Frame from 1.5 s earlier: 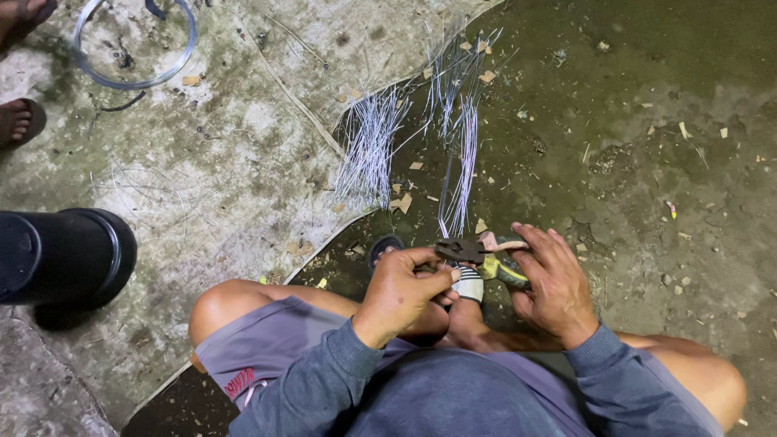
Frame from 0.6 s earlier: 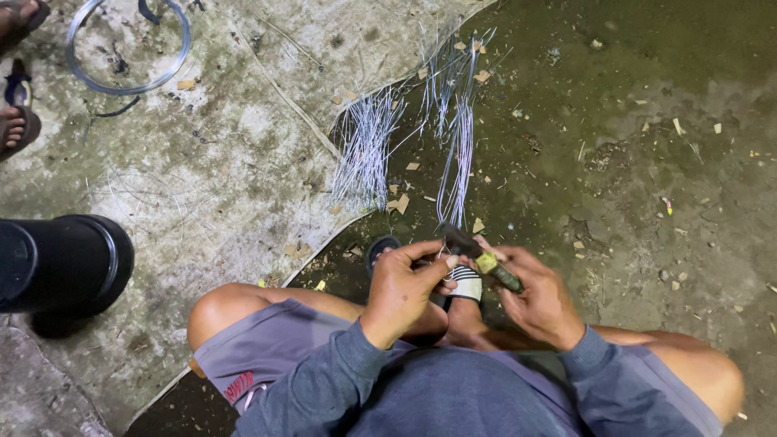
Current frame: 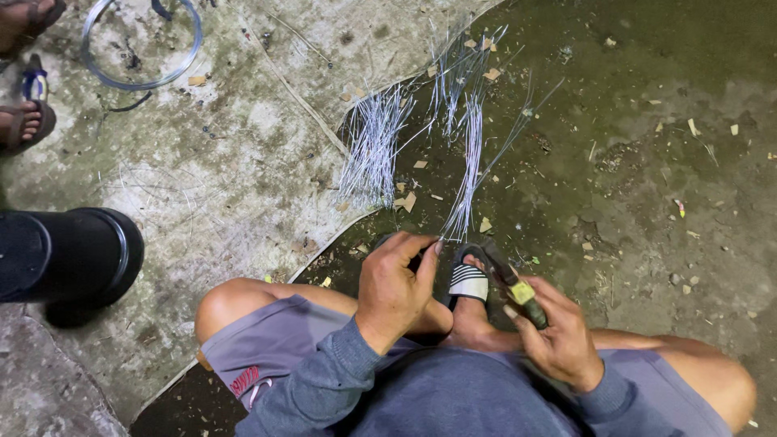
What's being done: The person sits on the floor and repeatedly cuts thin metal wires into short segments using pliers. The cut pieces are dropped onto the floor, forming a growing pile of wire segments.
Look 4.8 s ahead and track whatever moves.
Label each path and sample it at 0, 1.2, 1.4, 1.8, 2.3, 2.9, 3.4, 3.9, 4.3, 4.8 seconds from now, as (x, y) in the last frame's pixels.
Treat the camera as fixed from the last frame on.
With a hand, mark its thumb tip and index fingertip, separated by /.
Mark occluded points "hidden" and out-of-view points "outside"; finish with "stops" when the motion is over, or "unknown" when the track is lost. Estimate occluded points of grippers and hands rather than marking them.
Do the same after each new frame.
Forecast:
pliers with yellow-green handles: (518, 289) (492, 289) (492, 291) (492, 295) (492, 295) (493, 297) (499, 288) (496, 289) (496, 290) (489, 285)
bunch of long thin wires: (504, 152) (539, 173) (538, 176) (534, 184) (538, 189) (574, 184) (589, 166) (605, 157) (610, 141) (568, 134)
left hand: (436, 247)/(434, 239) (441, 255)/(440, 251) (443, 257)/(444, 255) (442, 260)/(448, 264) (442, 259)/(451, 265) (441, 261)/(453, 270) (454, 272)/(444, 253) (451, 261)/(451, 247) (449, 262)/(451, 251) (441, 253)/(440, 242)
right hand: (515, 313)/(512, 293) (498, 324)/(497, 304) (496, 326)/(498, 298) (493, 326)/(494, 315) (492, 330)/(480, 304) (492, 325)/(487, 305) (503, 316)/(496, 297) (498, 319)/(491, 298) (497, 319)/(493, 296) (485, 304)/(493, 296)

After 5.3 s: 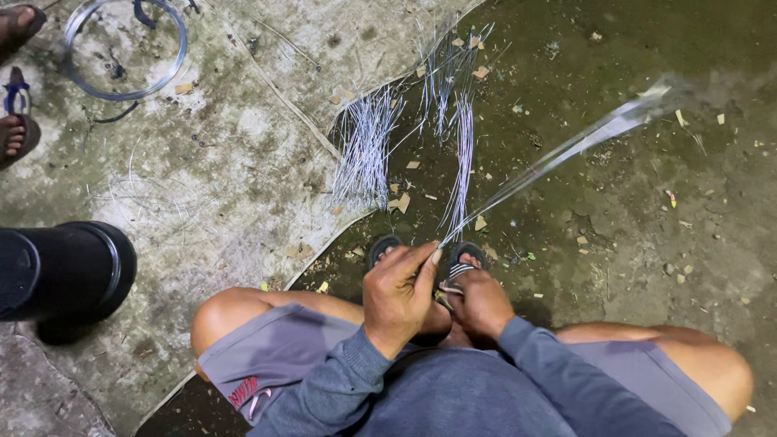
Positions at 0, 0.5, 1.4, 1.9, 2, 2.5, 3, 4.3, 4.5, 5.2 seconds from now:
pliers with yellow-green handles: (448, 297) (459, 301) (459, 301) (448, 301) (447, 300) (465, 271) (465, 288) (456, 281) (456, 281) (446, 294)
bunch of long thin wires: (559, 155) (558, 155) (574, 154) (585, 154) (582, 157) (528, 121) (542, 128) (495, 131) (499, 127) (481, 150)
left hand: (433, 257)/(434, 243) (438, 260)/(439, 247) (442, 258)/(449, 257) (441, 265)/(441, 255) (440, 263)/(440, 254) (417, 254)/(422, 254) (420, 253)/(424, 255) (414, 250)/(423, 258) (413, 251)/(423, 259) (413, 253)/(424, 244)
right hand: (449, 294)/(452, 280) (462, 245)/(458, 246) (473, 251)/(469, 259) (456, 313)/(451, 288) (457, 311)/(455, 288) (471, 307)/(467, 304) (469, 325)/(454, 305) (460, 317)/(453, 303) (462, 313)/(459, 300) (450, 307)/(459, 288)

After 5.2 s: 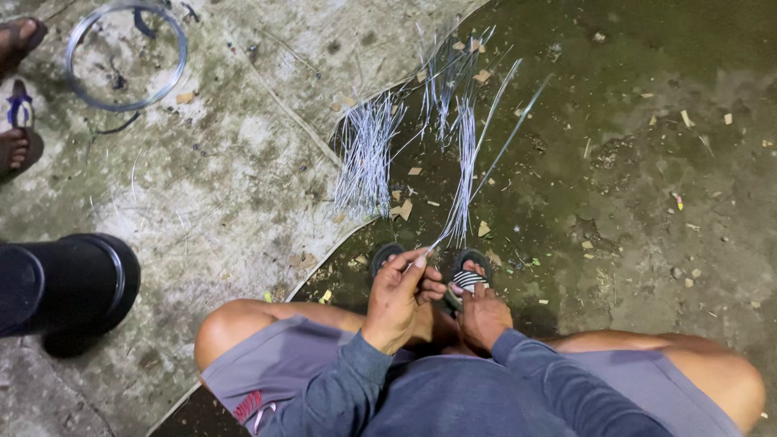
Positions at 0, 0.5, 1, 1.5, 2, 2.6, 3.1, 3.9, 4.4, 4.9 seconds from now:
bunch of long thin wires: (488, 158) (547, 211) (498, 211) (496, 208) (464, 181) (453, 115) hidden hidden hidden hidden
left hand: (420, 262)/(431, 252) (450, 291)/(450, 281) (442, 289)/(445, 281) (425, 287)/(425, 271) (429, 267)/(404, 242) (420, 278)/(407, 266) (393, 233)/(384, 231) (363, 219)/(358, 213) (300, 219)/(293, 215) (294, 238)/(293, 234)
right hand: (457, 314)/(466, 295) (464, 266)/(457, 267) (467, 262)/(456, 271) (451, 254)/(442, 264) (447, 240)/(449, 248) (468, 156)/(471, 157) (463, 228)/(470, 232) (472, 219)/(473, 215) (462, 190)/(458, 186) unknown

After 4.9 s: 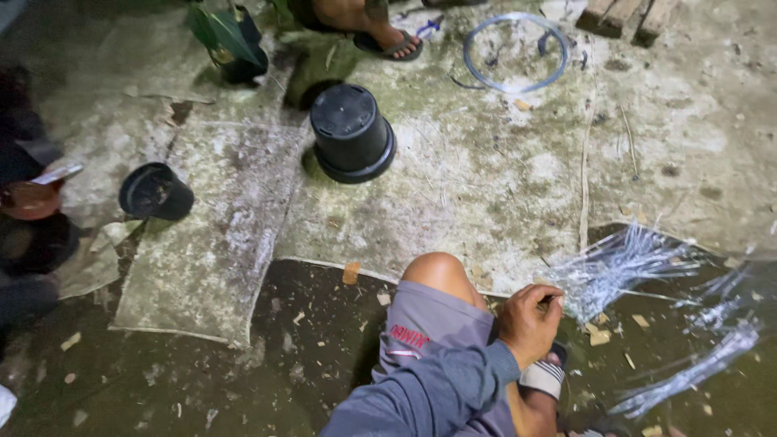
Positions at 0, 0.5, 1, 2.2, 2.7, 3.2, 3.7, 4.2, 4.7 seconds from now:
thin wire strands with looped end: hidden hidden (451, 271) (385, 259) (716, 326) (744, 366) outside outside outside
left hand: (560, 298)/(559, 294) (571, 307)/(570, 304) (574, 315)/(569, 305) (597, 331)/(598, 322) (667, 326)/(674, 318) (700, 342)/(719, 337) outside outside outside

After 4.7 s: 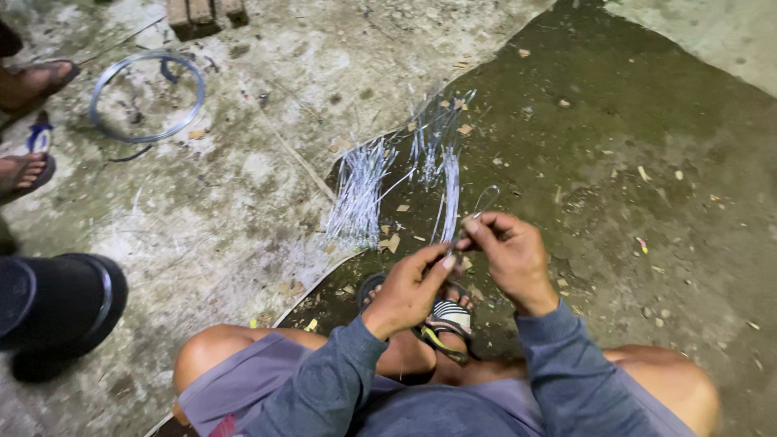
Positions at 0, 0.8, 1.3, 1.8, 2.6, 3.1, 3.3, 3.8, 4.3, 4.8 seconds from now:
thin wire strands with looped end: (469, 226) (470, 216) (461, 211) (456, 212) (453, 213) (451, 217) (453, 218) (455, 215) (453, 243) (455, 249)
left hand: (449, 261)/(458, 244) (440, 262)/(461, 263) (432, 257)/(456, 260) (427, 256)/(451, 259) (420, 262)/(445, 263) (419, 264)/(445, 268) (420, 265)/(445, 270) (415, 271)/(427, 282) (405, 293)/(413, 309) (451, 267)/(448, 252)
right hand: (471, 228)/(463, 231) (498, 170)/(495, 175) (489, 166)/(517, 129) (496, 153)/(500, 138) (508, 132)/(508, 140) (506, 132)/(506, 143) (507, 132)/(507, 142) (511, 130)/(503, 136) (492, 199)/(481, 200) (474, 242)/(466, 242)

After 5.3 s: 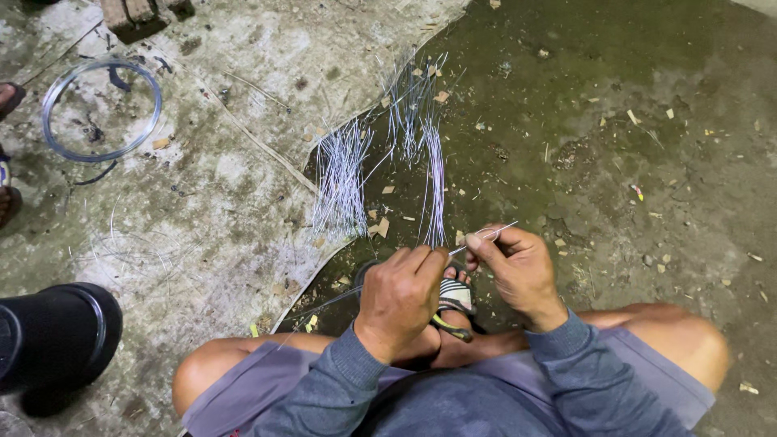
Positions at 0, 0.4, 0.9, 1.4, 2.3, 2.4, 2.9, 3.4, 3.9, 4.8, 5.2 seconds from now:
thin wire strands with looped end: (452, 252) (460, 253) (447, 262) (447, 261) (434, 256) (436, 256) (440, 261) (442, 267) (443, 265) (449, 279) (445, 278)
left hand: (443, 268)/(444, 260) (454, 267)/(456, 251) (444, 267)/(446, 258) (443, 271)/(441, 259) (427, 265)/(428, 260) (428, 265)/(428, 260) (432, 269)/(432, 259) (433, 276)/(436, 268) (434, 276)/(436, 264) (437, 289)/(440, 279) (434, 283)/(437, 272)
right hand: (471, 241)/(463, 243) (469, 245)/(466, 252) (494, 242)/(481, 246) (492, 237)/(484, 245) (459, 257)/(457, 235) (448, 261)/(448, 244) (450, 304)/(453, 278) (449, 277)/(440, 278) (462, 284)/(455, 264) (469, 288)/(464, 275) (452, 285)/(444, 286)

